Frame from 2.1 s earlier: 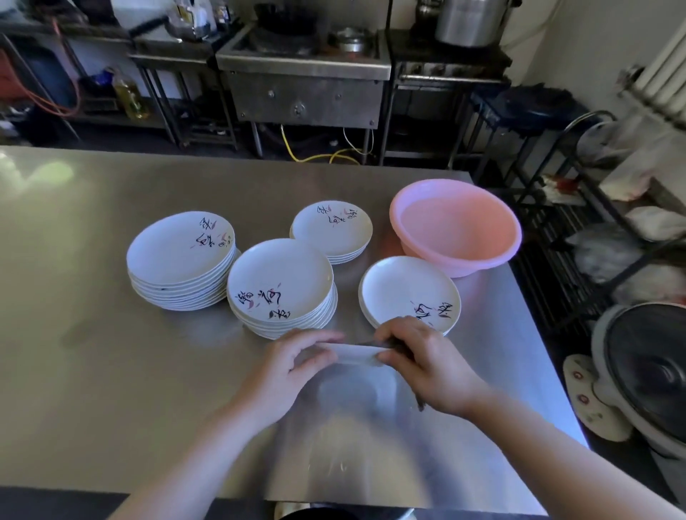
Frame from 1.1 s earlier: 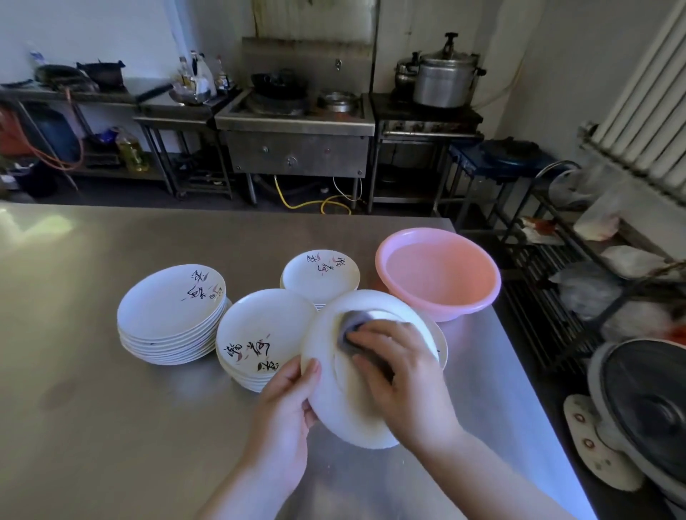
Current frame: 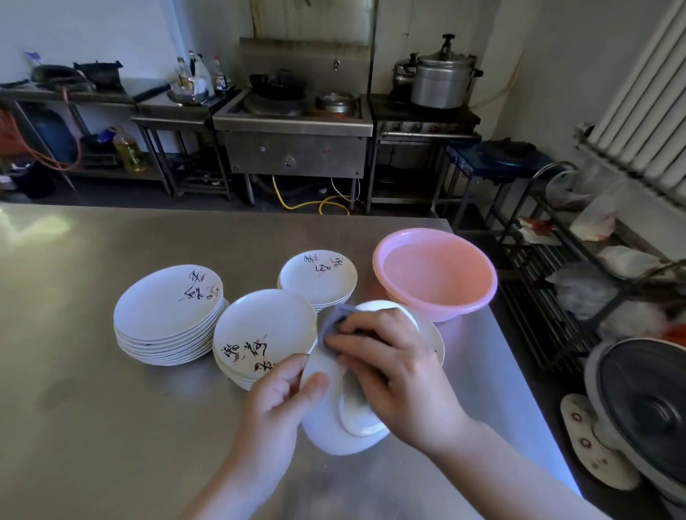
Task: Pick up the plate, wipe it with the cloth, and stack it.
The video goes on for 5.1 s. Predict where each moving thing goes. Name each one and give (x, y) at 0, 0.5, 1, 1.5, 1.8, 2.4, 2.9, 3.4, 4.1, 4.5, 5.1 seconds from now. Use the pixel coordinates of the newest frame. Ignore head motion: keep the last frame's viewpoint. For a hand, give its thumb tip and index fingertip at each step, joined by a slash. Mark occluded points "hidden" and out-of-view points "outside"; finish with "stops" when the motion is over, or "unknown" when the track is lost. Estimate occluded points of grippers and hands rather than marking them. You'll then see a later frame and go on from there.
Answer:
white plate with calligraphy: (359, 378) (336, 316) (334, 308) (358, 369) (342, 357) (372, 325) (371, 323) (392, 347) stops
gray cloth: (341, 326) (405, 364) (390, 369) (347, 314) (405, 335) (442, 357) (477, 357) (493, 378) (451, 361) (394, 302) (350, 290)
left hand: (328, 377)/(341, 369) (290, 337)/(293, 316) (289, 327)/(294, 314) (340, 361)/(349, 358) (316, 351)/(309, 363) (330, 336)/(325, 330) (336, 343)/(327, 314) (368, 369)/(351, 336) (360, 353)/(355, 326) (301, 274)/(312, 267) (288, 285)/(279, 287)
right hand: (355, 343)/(336, 330) (400, 347)/(395, 333) (383, 355)/(380, 347) (354, 325)/(343, 317) (384, 331)/(378, 311) (424, 335)/(423, 334) (460, 338)/(467, 321) (493, 361)/(492, 337) (451, 347)/(449, 323) (389, 296)/(394, 274) (346, 293)/(343, 268)

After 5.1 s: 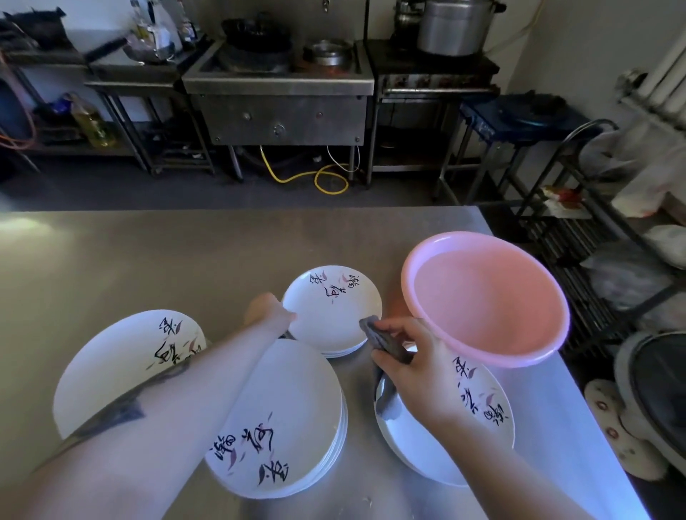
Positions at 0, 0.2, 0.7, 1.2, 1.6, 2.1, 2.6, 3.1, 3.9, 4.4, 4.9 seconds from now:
white plate with calligraphy: (332, 308) (332, 299) (355, 371) outside outside outside outside outside outside outside outside
gray cloth: (386, 359) (396, 364) (519, 464) outside outside outside (372, 502) (400, 509) outside outside outside
left hand: (292, 318)/(281, 321) (287, 299)/(280, 291) (290, 403)/(279, 365) outside outside outside outside outside outside outside outside
right hand: (379, 357)/(375, 329) (391, 359)/(385, 332) (516, 436)/(541, 432) outside outside outside outside outside outside outside outside

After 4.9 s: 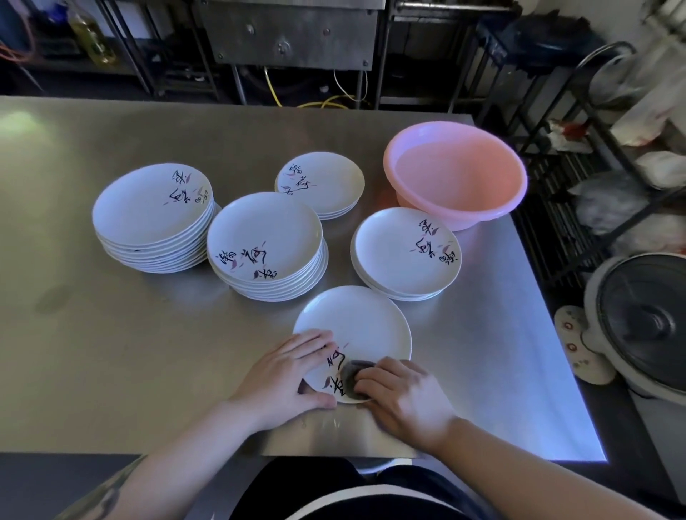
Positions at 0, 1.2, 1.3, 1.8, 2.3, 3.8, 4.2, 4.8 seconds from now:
white plate with calligraphy: (353, 344) (362, 267) (368, 267) (371, 249) (384, 258) (381, 193) (396, 238) (371, 262)
gray cloth: (356, 378) (445, 234) (413, 228) (415, 210) (338, 195) (464, 222) (361, 174) (458, 259)
left hand: (342, 405)/(341, 339) (308, 267)/(313, 258) (316, 271)/(324, 261) (317, 251)/(320, 256) (348, 240)/(349, 255) (323, 196)/(323, 204) (373, 215)/(382, 215) (359, 244)/(353, 250)
right hand: (366, 394)/(360, 390) (439, 234)/(432, 224) (409, 247)/(397, 229) (418, 225)/(403, 211) (363, 215)/(338, 201) (456, 195)/(465, 172) (375, 192)/(351, 180) (422, 241)/(418, 238)

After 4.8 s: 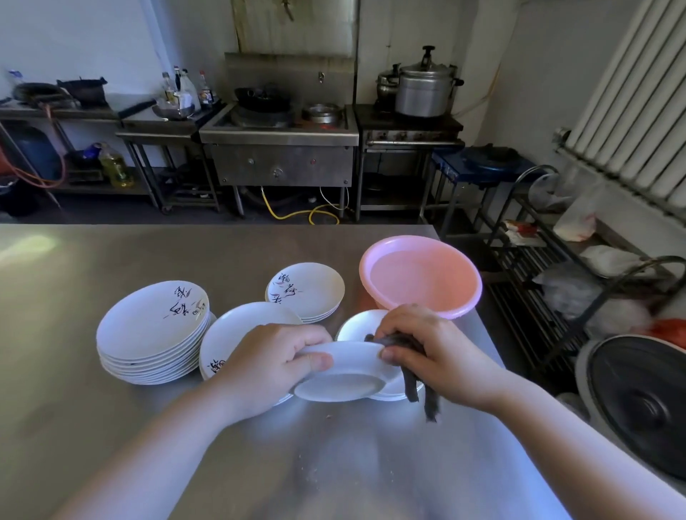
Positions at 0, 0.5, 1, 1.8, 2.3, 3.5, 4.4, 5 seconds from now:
white plate with calligraphy: (342, 371) (357, 343) (364, 357) (382, 352) stops
white plate with calligraphy: (305, 289) (305, 289) (305, 289) (305, 289) (305, 289) (312, 249) (335, 470) (341, 468)
gray cloth: (413, 365) (415, 360) (458, 372) (436, 374) (362, 304) (367, 319) (400, 436) (346, 440)
left hand: (330, 356)/(327, 360) (325, 338)/(327, 335) (349, 378)/(327, 341) (367, 377)/(359, 354) (288, 281)/(296, 274) (282, 259)/(278, 235) (290, 474)/(285, 437) outside/(293, 429)
right hand: (383, 350)/(379, 348) (415, 344)/(410, 346) (456, 349)/(451, 340) (429, 353)/(432, 334) (358, 294)/(358, 278) (369, 308)/(369, 296) (396, 436)/(393, 412) (352, 469)/(338, 457)

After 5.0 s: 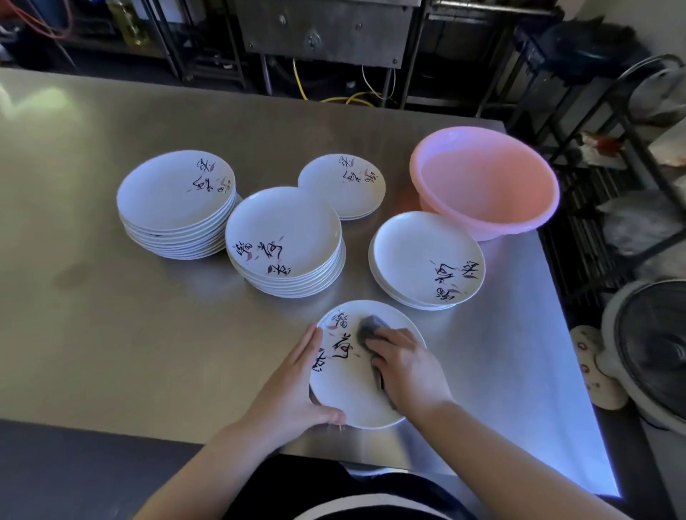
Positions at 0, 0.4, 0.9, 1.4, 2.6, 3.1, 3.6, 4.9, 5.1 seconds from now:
white plate with calligraphy: (368, 363) (370, 363) (363, 355) (359, 362) (354, 355) (356, 347) (357, 353) (367, 343) (372, 314)
gray cloth: (374, 339) (379, 358) (369, 313) (370, 317) (384, 334) (380, 340) (380, 347) (425, 299) (448, 287)
left hand: (347, 419)/(322, 322) (349, 413)/(317, 316) (344, 402)/(348, 317) (348, 418)/(363, 333) (354, 415)/(361, 332) (342, 405)/(352, 326) (349, 407)/(348, 332) (348, 325)/(343, 331) (322, 299)/(332, 289)
right hand: (377, 365)/(364, 353) (390, 375)/(375, 374) (381, 343)/(364, 325) (386, 343)/(363, 330) (402, 361)/(380, 352) (406, 356)/(386, 358) (409, 361)/(389, 367) (412, 292)/(408, 280) (449, 265)/(439, 252)

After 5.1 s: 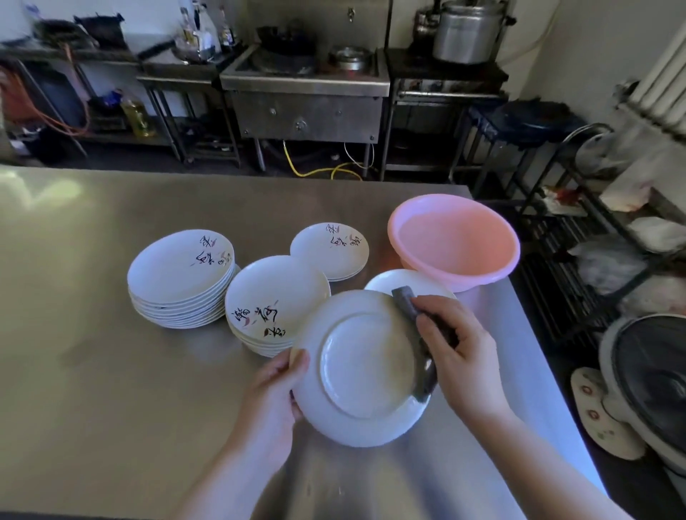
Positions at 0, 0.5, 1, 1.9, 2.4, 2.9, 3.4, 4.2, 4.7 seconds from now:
white plate with calligraphy: (360, 368) (366, 330) (368, 317) (366, 370) (345, 308) (341, 306) (360, 337) (349, 297) (359, 287)
gray cloth: (422, 338) (360, 331) (360, 327) (343, 302) (423, 305) (339, 331) (418, 301) (400, 331) (395, 332)
left hand: (314, 357)/(323, 347) (315, 326)/(322, 316) (320, 314)/(329, 309) (343, 345)/(346, 346) (291, 316)/(294, 300) (295, 319)/(309, 305) (326, 338)/(323, 332) (305, 302)/(304, 293) (312, 298)/(316, 291)
right hand: (422, 318)/(411, 308) (367, 352)/(351, 341) (375, 342)/(356, 336) (362, 312)/(339, 312) (413, 299)/(408, 282) (347, 349)/(329, 337) (406, 289)/(403, 275) (392, 333)/(386, 323) (392, 327)/(392, 319)

